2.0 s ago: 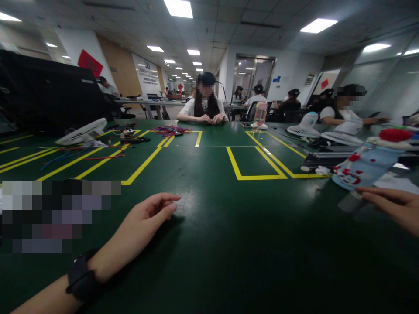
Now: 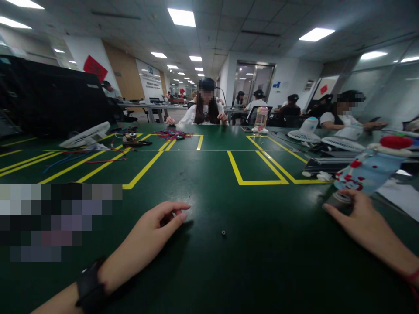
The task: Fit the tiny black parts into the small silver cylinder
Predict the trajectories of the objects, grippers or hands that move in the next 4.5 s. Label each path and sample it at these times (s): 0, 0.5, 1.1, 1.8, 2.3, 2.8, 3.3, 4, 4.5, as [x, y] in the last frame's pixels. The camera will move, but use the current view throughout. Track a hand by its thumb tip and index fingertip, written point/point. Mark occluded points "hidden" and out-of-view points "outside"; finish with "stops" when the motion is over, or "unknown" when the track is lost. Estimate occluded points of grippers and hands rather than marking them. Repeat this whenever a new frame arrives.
small silver cylinder: [338, 201] [335, 204] [335, 204] [335, 204] [334, 203] [244, 223] [231, 230] [316, 200] [347, 206]
left hand: [185, 213]/[189, 207] [187, 214]/[191, 208] [189, 215]/[192, 209] [190, 217]/[192, 211] [189, 218]/[193, 212] [189, 218]/[193, 212] [232, 215]/[237, 220] [185, 214]/[192, 208] [188, 213]/[193, 214]
right hand: [326, 202]/[341, 190] [229, 226]/[228, 227] [346, 192]/[351, 195] [342, 192]/[342, 191] [336, 201]/[340, 188] [253, 234]/[243, 200] [232, 248]/[229, 219] [308, 203]/[316, 189] [269, 227]/[263, 203]

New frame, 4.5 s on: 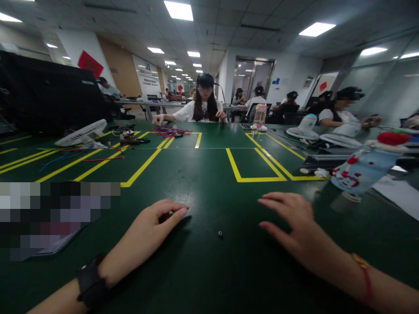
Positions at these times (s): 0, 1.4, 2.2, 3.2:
small silver cylinder: [345, 201] [345, 201] [232, 226] [255, 211]
left hand: [187, 210]/[191, 211] [188, 214]/[192, 215] [188, 216]/[191, 216] [208, 225]/[213, 207]
right hand: [267, 223]/[261, 199] [355, 192]/[359, 193] [240, 235]/[230, 209] [255, 222]/[254, 196]

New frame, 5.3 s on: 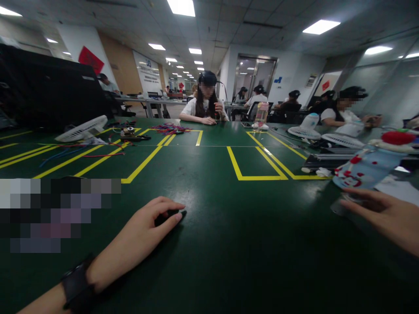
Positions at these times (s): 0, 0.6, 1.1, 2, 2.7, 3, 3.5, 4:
small silver cylinder: [342, 206] [231, 222] [238, 222] [346, 203] stops
tiny black ring-shaped part: hidden [232, 217] [230, 222] [226, 231] stops
left hand: [181, 214]/[187, 207] [212, 216]/[217, 206] [224, 229]/[231, 227] [183, 210]/[187, 204] [183, 212]/[187, 207] stops
right hand: [344, 196]/[348, 189] [231, 244]/[231, 195] [240, 238]/[234, 211] [269, 221]/[265, 198] [361, 192]/[366, 195] [353, 195]/[356, 195] [354, 191]/[361, 194] [343, 198]/[347, 186]

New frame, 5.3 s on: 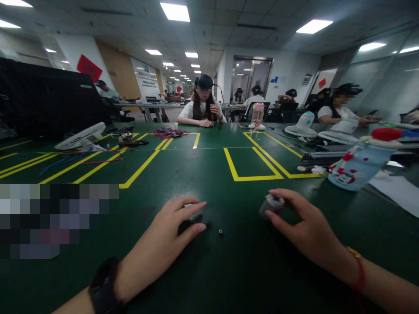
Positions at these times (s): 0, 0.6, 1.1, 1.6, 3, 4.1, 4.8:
small silver cylinder: [271, 207] [338, 202] [338, 202] [338, 202] [228, 224] [317, 193] [340, 200]
left hand: [201, 225]/[207, 206] [168, 213]/[173, 207] [165, 221]/[182, 213] [170, 220]/[181, 211] [175, 220]/[185, 212] [172, 205]/[178, 200] [162, 203]/[169, 208]
right hand: [272, 215]/[272, 193] [256, 229]/[250, 210] [311, 187]/[312, 181] [343, 189]/[347, 192] [229, 240]/[221, 205] [309, 199]/[317, 182] [224, 229]/[221, 224]

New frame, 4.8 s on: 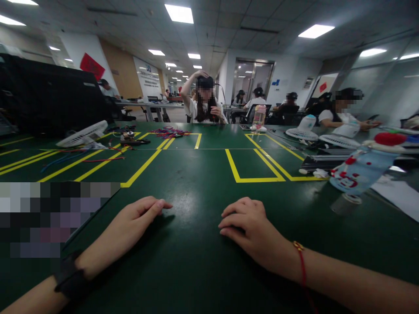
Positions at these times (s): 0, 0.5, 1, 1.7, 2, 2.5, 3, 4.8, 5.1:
small silver cylinder: [345, 204] [345, 204] [345, 204] [225, 233] [226, 229] [234, 229] [348, 207] stops
left hand: [164, 203]/[171, 208] [168, 201]/[171, 207] [167, 202]/[171, 208] [178, 212]/[181, 211] [224, 221]/[230, 217] [219, 238]/[226, 227] [164, 205]/[167, 201] [168, 206]/[169, 208] [167, 206]/[169, 208]
right hand: [227, 230]/[223, 226] [350, 192]/[353, 194] [353, 193]/[357, 196] [235, 240]/[219, 207] [228, 251]/[230, 197] [239, 244]/[240, 209] [336, 206]/[356, 187] [348, 191]/[356, 196] unknown

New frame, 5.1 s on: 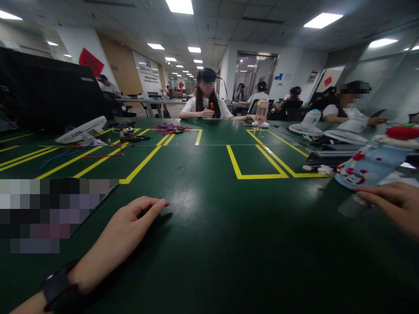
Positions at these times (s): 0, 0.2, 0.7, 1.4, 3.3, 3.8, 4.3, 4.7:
small silver cylinder: [352, 206] [352, 206] [344, 205] [231, 227] [361, 210] [361, 210] [343, 204] [227, 225]
left hand: [166, 203]/[168, 205] [165, 204]/[167, 206] [166, 204]/[169, 207] [228, 220]/[234, 213] [169, 208]/[172, 205] [169, 209]/[172, 206] [171, 210]/[174, 208] [172, 212]/[174, 208]

